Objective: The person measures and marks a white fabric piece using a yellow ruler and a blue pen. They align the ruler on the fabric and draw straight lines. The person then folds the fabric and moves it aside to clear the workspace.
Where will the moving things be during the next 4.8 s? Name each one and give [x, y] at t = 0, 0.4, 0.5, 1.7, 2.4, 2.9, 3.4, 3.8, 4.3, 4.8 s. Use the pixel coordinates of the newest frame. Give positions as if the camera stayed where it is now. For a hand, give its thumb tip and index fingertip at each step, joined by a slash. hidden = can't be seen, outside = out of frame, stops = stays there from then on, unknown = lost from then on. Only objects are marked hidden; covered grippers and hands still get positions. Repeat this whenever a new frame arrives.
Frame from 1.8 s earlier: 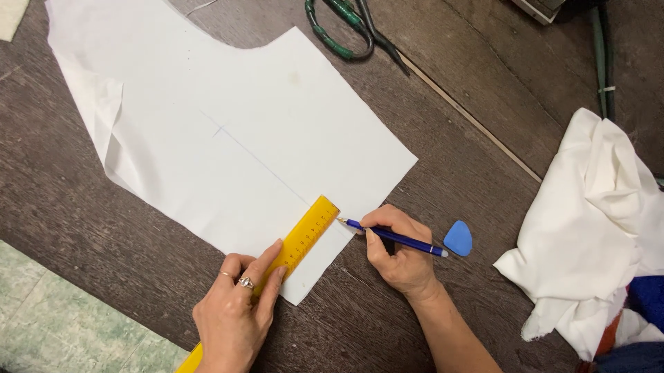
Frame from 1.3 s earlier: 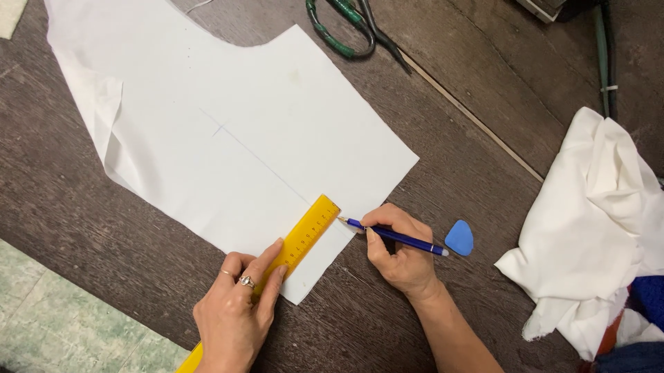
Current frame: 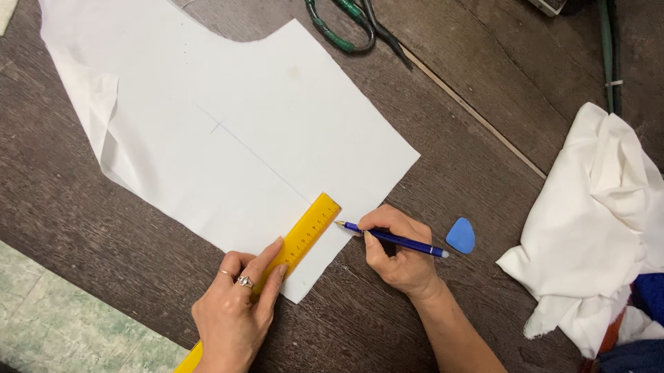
yellow ruler: [282, 259] [283, 259] [283, 259] [69, 185] [242, 158] [259, 165] stops
blue pen: [392, 238] [392, 238] [391, 238] [369, 332] [443, 329] [443, 327] [440, 324] stops
left hand: [279, 269]/[275, 238] [281, 268]/[276, 238] [281, 267]/[276, 238] outside [55, 7]/[52, 9] [97, 25]/[84, 38] [97, 26]/[82, 38] [99, 28]/[85, 37] [98, 26]/[88, 30] [99, 26]/[87, 31]
right hand: [367, 231]/[363, 229] [367, 230]/[362, 230] [367, 229]/[361, 227] [340, 312]/[346, 295] [426, 300]/[439, 304] [434, 301]/[442, 307] [429, 298]/[438, 305] stops

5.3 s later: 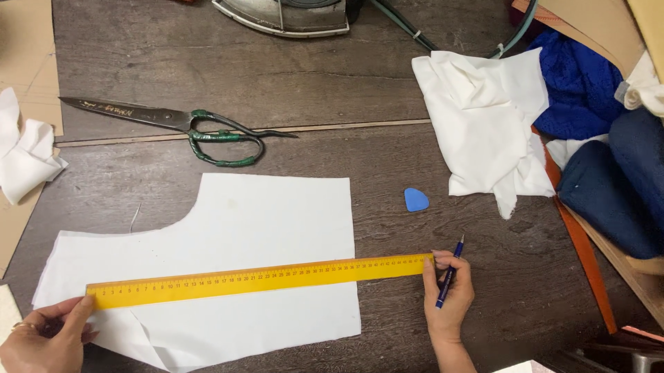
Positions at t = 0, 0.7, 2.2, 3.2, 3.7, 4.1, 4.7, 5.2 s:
blue pen: [450, 273] [450, 272] [378, 259] [390, 258] [404, 253] [394, 255] [434, 283] [423, 293]
left hand: [87, 292]/[80, 302] [86, 292]/[79, 302] [350, 304]/[351, 271] [353, 301]/[354, 268] [354, 300]/[355, 267] [355, 296]/[358, 265] [299, 301]/[294, 273] [89, 299]/[89, 300]
right hand: [430, 263]/[439, 265] [429, 263]/[438, 265] [358, 257]/[354, 258] [369, 253]/[366, 259] [383, 248]/[378, 256] [373, 250]/[369, 256] [421, 274]/[413, 252] [413, 285]/[410, 271]

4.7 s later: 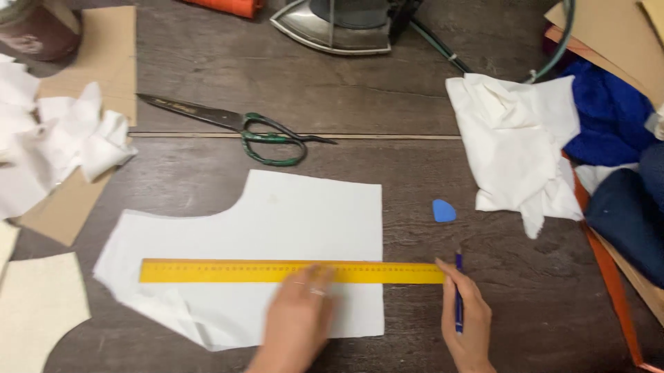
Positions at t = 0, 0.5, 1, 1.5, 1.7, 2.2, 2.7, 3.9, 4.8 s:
yellow ruler: [294, 271] [297, 273] [295, 275] [298, 286] [302, 283] [307, 277] stops
blue pen: [459, 292] [446, 302] [446, 302] [481, 293] [486, 293] [487, 287] stops
left hand: [326, 297]/[324, 269] [139, 275]/[137, 276] [133, 272]/[127, 280] [135, 296]/[130, 300] [137, 287]/[136, 295] [143, 281]/[139, 297] [145, 276]/[141, 292] stops
right hand: [446, 282]/[438, 260] [436, 294]/[434, 279] [435, 293]/[435, 280] [460, 279]/[466, 272] [465, 273]/[470, 272] [467, 267]/[473, 268] stops

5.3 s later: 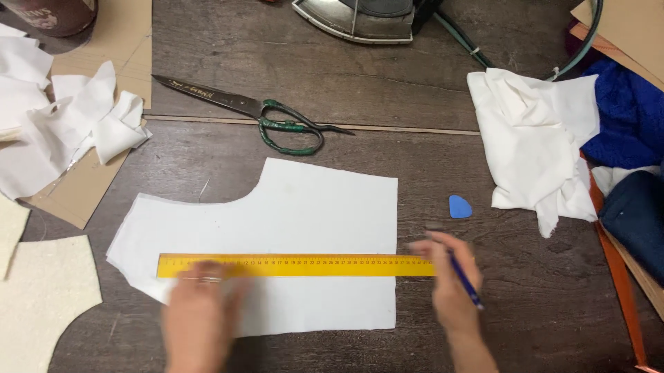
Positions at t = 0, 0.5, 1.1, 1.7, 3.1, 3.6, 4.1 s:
blue pen: [464, 278] [307, 252] [296, 253] [309, 251] [342, 249] [358, 249] [373, 248]
left hand: [241, 279]/[225, 269] [308, 310]/[293, 271] [312, 307]/[293, 267] [314, 309]/[299, 266] [323, 309]/[316, 265] [331, 311]/[332, 266] [332, 310]/[335, 264]
right hand: [435, 249]/[426, 245] [286, 256]/[282, 254] [277, 258]/[271, 258] [290, 254]/[285, 257] [322, 252]/[318, 257] [336, 251]/[333, 255] [352, 249]/[348, 255]

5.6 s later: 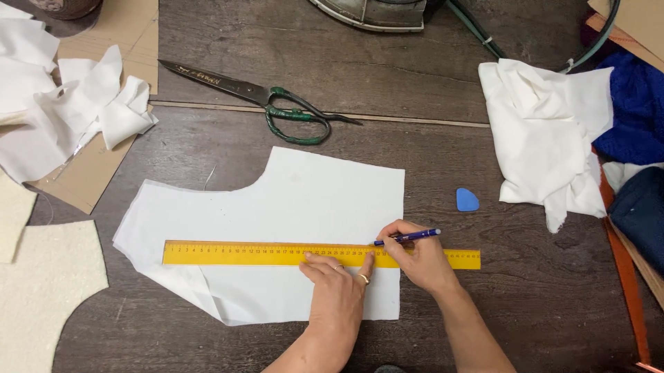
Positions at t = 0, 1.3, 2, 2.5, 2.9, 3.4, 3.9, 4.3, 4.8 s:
yellow ruler: [322, 255] [322, 256] [442, 217] [508, 216] [493, 188] stops
blue pen: [406, 237] [437, 261] [485, 273] [540, 261] [441, 238] [437, 229] stops
white cut fabric panel: [274, 233] [274, 233] [274, 233] [274, 233] [279, 239] [279, 239] [288, 238] [296, 228] [297, 223]
left hand: [352, 279]/[371, 253] [285, 265]/[286, 243] [199, 250]/[183, 223] [131, 277]/[119, 261] [183, 281]/[182, 273] [150, 288]/[144, 301] [168, 273]/[132, 280] [170, 273]/[153, 280] [170, 274]/[157, 279]
right hand: [386, 237]/[382, 242] [419, 253]/[411, 240] [469, 257]/[468, 248] [524, 249]/[537, 240] [455, 251]/[430, 219] [457, 252]/[428, 216] [399, 253]/[415, 248] [384, 248]/[402, 243] [385, 233]/[392, 233]

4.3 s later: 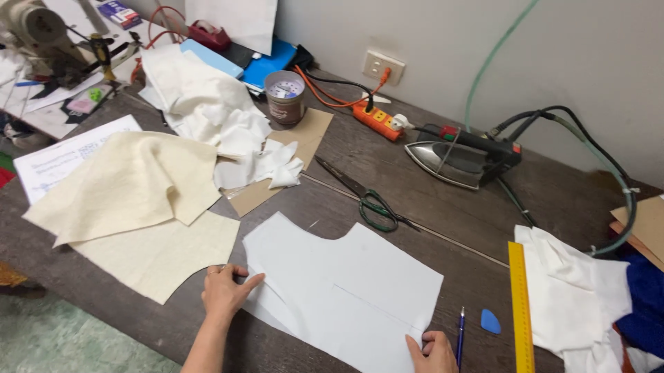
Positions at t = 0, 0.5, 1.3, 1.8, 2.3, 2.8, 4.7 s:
white cut fabric panel: [342, 292] [342, 291] [221, 264] [78, 194] [146, 237] [155, 229] [124, 186]
crumpled white fabric scrap: [278, 166] [278, 166] [278, 166] [278, 166] [278, 166] [278, 166] [260, 154]
left hand: [261, 275]/[245, 276] [259, 276]/[248, 276] [203, 244]/[213, 242] [73, 172]/[79, 183] [136, 193]/[129, 189] [147, 191]/[147, 189] unknown
right hand: [408, 338]/[424, 342] [412, 329]/[417, 333] [295, 280]/[292, 283] [243, 262]/[239, 265] [242, 263]/[238, 266] [257, 266]/[253, 268] [275, 137]/[270, 143]

